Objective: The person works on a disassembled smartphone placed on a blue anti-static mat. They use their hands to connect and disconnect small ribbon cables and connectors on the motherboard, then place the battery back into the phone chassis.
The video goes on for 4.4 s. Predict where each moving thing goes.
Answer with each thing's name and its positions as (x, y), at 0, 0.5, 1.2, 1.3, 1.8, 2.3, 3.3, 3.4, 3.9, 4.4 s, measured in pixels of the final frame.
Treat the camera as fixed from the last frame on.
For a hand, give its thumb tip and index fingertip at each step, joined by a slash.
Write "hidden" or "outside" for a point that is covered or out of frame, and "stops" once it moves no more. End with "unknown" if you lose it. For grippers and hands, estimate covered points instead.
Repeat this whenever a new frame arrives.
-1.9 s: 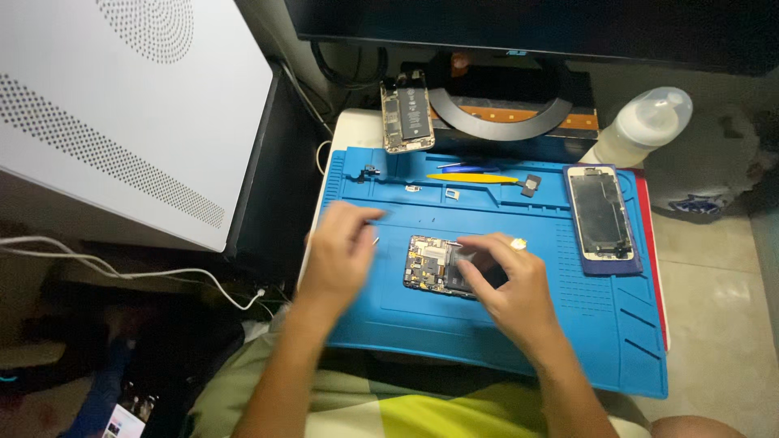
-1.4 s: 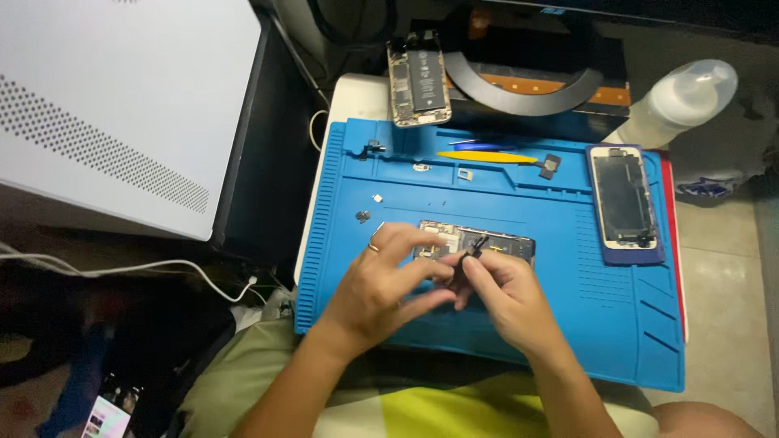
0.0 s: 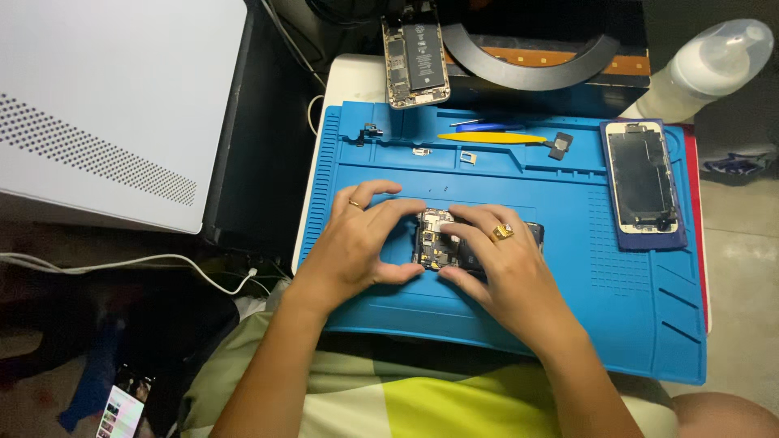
left hand: (418, 273)/(420, 208) (420, 278)/(427, 208) (424, 278)/(428, 210) (424, 279)/(429, 211) (420, 270)/(428, 225) (418, 273)/(432, 210) (378, 215)/(393, 196) (380, 218)/(390, 199) (386, 220)/(400, 191) (431, 252)/(454, 222)
right hand: (443, 272)/(444, 228) (445, 277)/(445, 236) (439, 271)/(424, 244) (436, 272)/(423, 243) (432, 267)/(425, 241) (427, 256)/(434, 253) (420, 261)/(426, 246) (419, 259)/(425, 247) (434, 249)/(431, 231) (441, 251)/(439, 249)

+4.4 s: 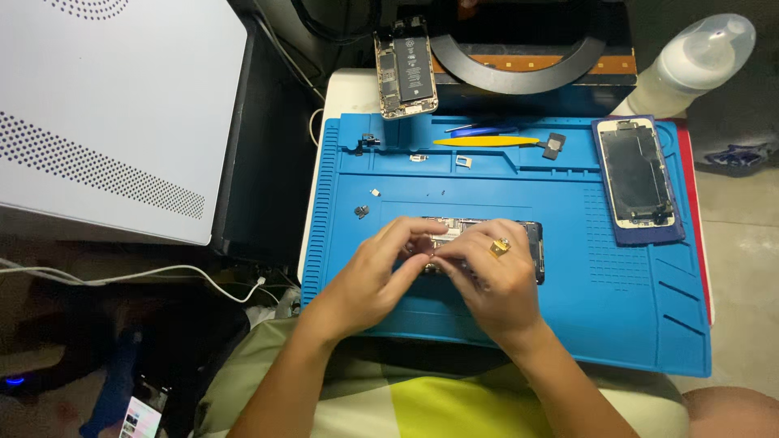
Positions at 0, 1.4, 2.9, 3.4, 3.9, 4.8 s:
left hand: (426, 255)/(447, 225) (445, 174)/(446, 174) (444, 232)/(448, 231) (441, 234)/(447, 235) (409, 226)/(412, 227) (416, 232)/(417, 235)
right hand: (437, 254)/(435, 253) (502, 217)/(492, 216) (450, 243)/(452, 244) (451, 243)/(453, 243) (424, 277)/(418, 255) (424, 278)/(423, 260)

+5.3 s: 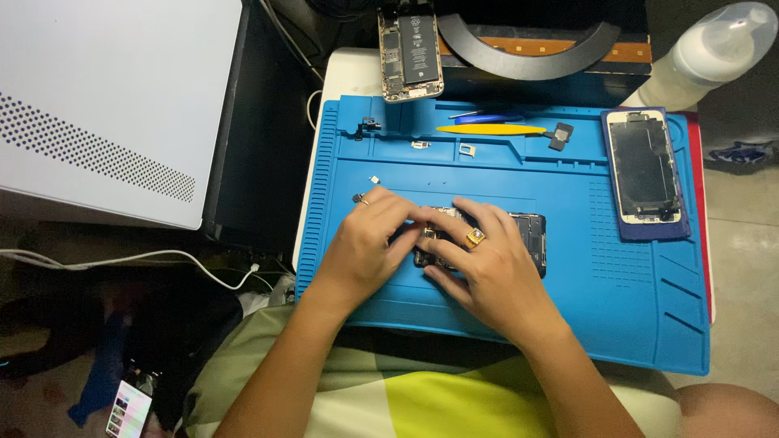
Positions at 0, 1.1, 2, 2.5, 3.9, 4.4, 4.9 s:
left hand: (417, 226)/(426, 222) (422, 218)/(433, 219) (427, 225)/(427, 224) (426, 223)/(431, 223) (435, 224)/(429, 221) (434, 224)/(432, 221) (427, 220)/(429, 218)

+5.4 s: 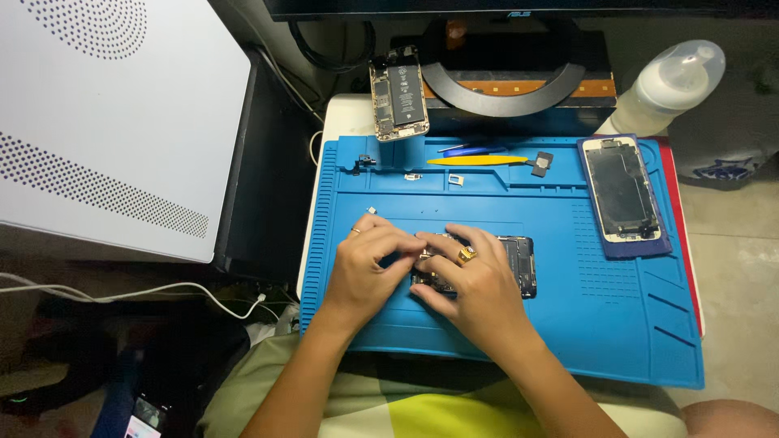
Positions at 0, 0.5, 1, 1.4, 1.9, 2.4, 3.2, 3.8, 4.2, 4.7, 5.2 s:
left hand: (415, 248)/(421, 247) (414, 249)/(420, 249) (418, 253)/(421, 250) (413, 254)/(422, 253) (415, 253)/(423, 255) (416, 237)/(424, 233) (431, 208)/(434, 204) (435, 257)/(428, 251) stops
right hand: (417, 287)/(425, 274) (415, 286)/(425, 274) (417, 288)/(426, 273) (417, 287)/(425, 272) (416, 287)/(427, 274) (419, 286)/(426, 271) (470, 241)/(470, 236) (437, 267)/(440, 254) (439, 263)/(443, 261) stops

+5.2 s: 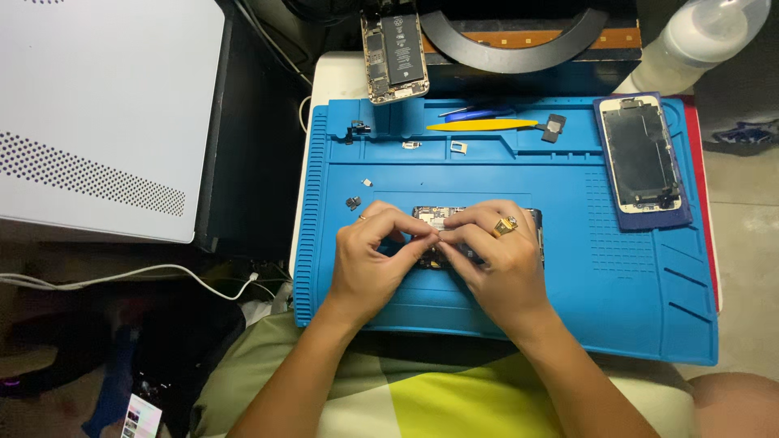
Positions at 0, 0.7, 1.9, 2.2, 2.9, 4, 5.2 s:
left hand: (435, 234)/(432, 230) (436, 236)/(434, 233) (409, 201)/(410, 201) (412, 202)/(412, 201) (414, 205)/(422, 204) (426, 205)/(431, 203) (418, 206)/(427, 201)
right hand: (443, 239)/(443, 240) (440, 237)/(444, 238) (418, 256)/(419, 231) stops

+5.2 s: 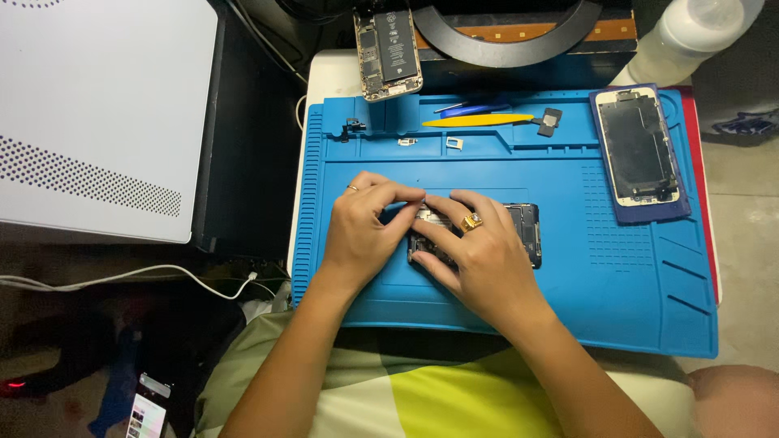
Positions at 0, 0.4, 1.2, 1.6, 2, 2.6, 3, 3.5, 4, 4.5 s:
small metal screwdriver: (404, 206) (404, 207) (405, 206) (403, 207) (404, 206) (403, 207) (403, 208) (393, 191) (395, 187) (396, 224)
left hand: (414, 201)/(423, 196) (412, 202)/(423, 196) (415, 201)/(425, 196) (414, 203)/(421, 197) (416, 201)/(422, 196) (414, 204)/(426, 198) (419, 201)/(424, 197) (408, 186)/(411, 182) (409, 181)/(410, 177) (418, 222)/(416, 218)
right hand: (419, 251)/(417, 227) (419, 250)/(417, 227) (419, 250)/(417, 227) (418, 250)/(416, 226) (418, 250)/(416, 226) (417, 250)/(417, 225) (418, 251)/(418, 226) (419, 251)/(419, 226) (427, 242)/(428, 219) (440, 230)/(439, 210)

